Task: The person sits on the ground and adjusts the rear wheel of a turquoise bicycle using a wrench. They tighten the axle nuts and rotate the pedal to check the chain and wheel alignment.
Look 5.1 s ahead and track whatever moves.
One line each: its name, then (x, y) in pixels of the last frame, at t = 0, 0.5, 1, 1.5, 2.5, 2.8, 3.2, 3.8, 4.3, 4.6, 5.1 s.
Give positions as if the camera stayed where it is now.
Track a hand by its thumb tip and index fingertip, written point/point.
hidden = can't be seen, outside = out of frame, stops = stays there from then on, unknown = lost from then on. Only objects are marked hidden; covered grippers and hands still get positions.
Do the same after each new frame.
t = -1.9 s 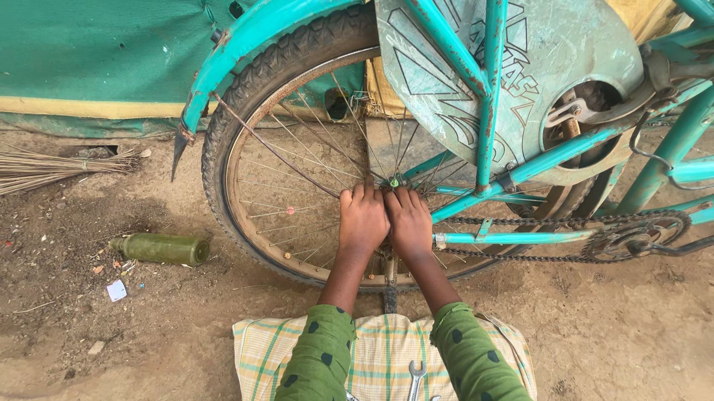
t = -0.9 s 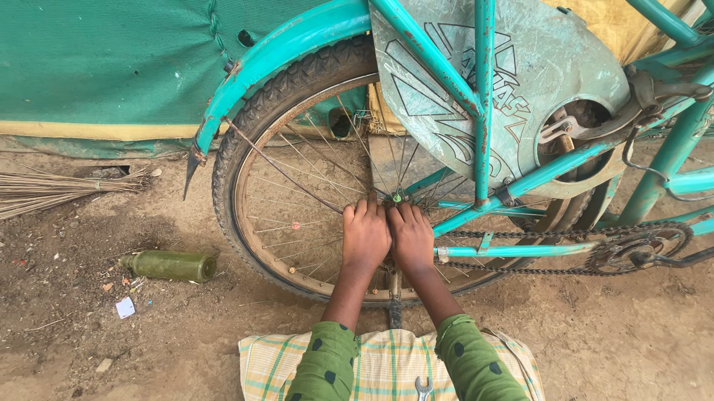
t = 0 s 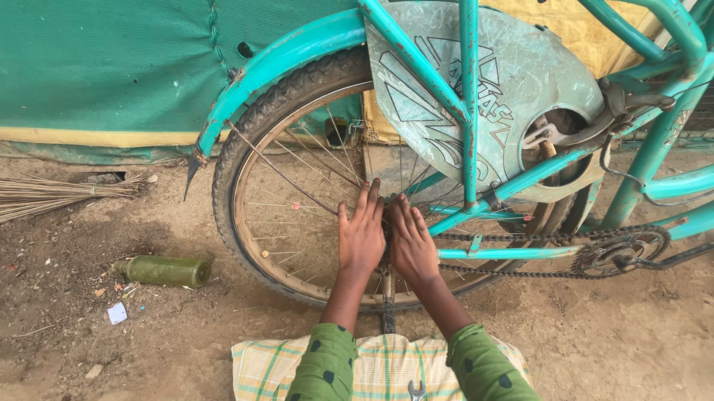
left hand: (379, 221)/(378, 195) (378, 223)/(393, 186) (371, 221)/(385, 184) (370, 222)/(382, 184) (394, 229)/(413, 201) (399, 234)/(416, 200) (395, 231)/(414, 197) (371, 220)/(382, 181) (373, 220)/(395, 186) (371, 222)/(391, 186) (375, 227)/(376, 193)
right hand: (396, 236)/(397, 203) (387, 237)/(405, 203) (395, 233)/(423, 238) (391, 232)/(422, 242) (393, 239)/(415, 237) (395, 241)/(414, 225) (394, 239)/(420, 215) (393, 251)/(418, 231) (398, 253)/(418, 223) (408, 240)/(416, 207) (415, 208)/(416, 164)

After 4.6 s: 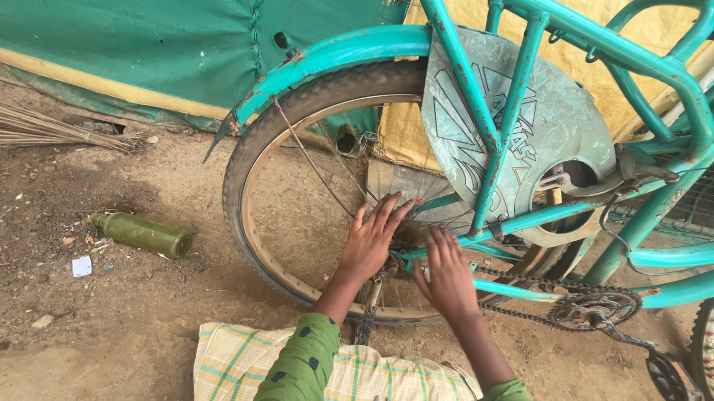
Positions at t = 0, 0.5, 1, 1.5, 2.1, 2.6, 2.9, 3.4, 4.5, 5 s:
left hand: (378, 232)/(408, 201) (381, 237)/(394, 204) (382, 235)/(397, 202) (384, 237)/(398, 204) (387, 238)/(400, 205) (385, 237)/(401, 206) (386, 238)/(400, 206) (384, 235)/(402, 206) (383, 236)/(390, 210) (384, 238)/(388, 213)
right hand: (412, 256)/(426, 226) (425, 226)/(436, 186) (416, 244)/(441, 259) (406, 242)/(434, 258) (407, 240)/(437, 265) (409, 242)/(435, 261) (410, 242)/(433, 260) (407, 241)/(429, 241) (412, 242)/(428, 239) (413, 242)/(428, 242)

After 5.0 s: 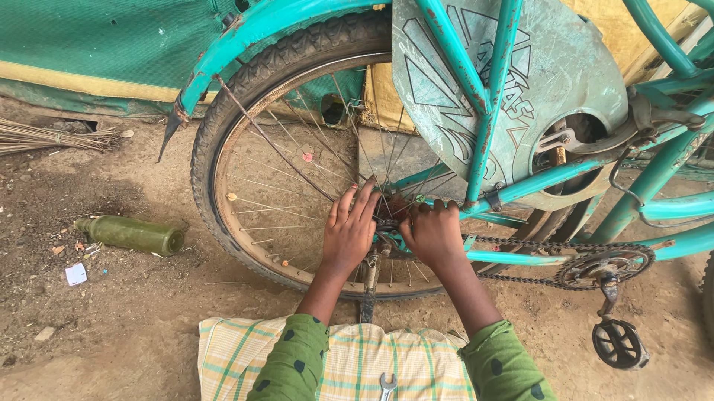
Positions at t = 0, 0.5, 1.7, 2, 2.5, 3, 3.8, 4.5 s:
left hand: (372, 219)/(374, 192) (372, 218)/(372, 193) (374, 224)/(363, 221) (371, 180)/(374, 187) (391, 79)/(394, 76) (398, 83)/(396, 96) (392, 81)/(390, 81) (400, 104)/(397, 119)
right hand: (404, 220)/(421, 218) (403, 220)/(419, 219) (402, 221)/(409, 218) (403, 224)/(411, 219) (405, 227)/(402, 212) (404, 228)/(405, 214) stops

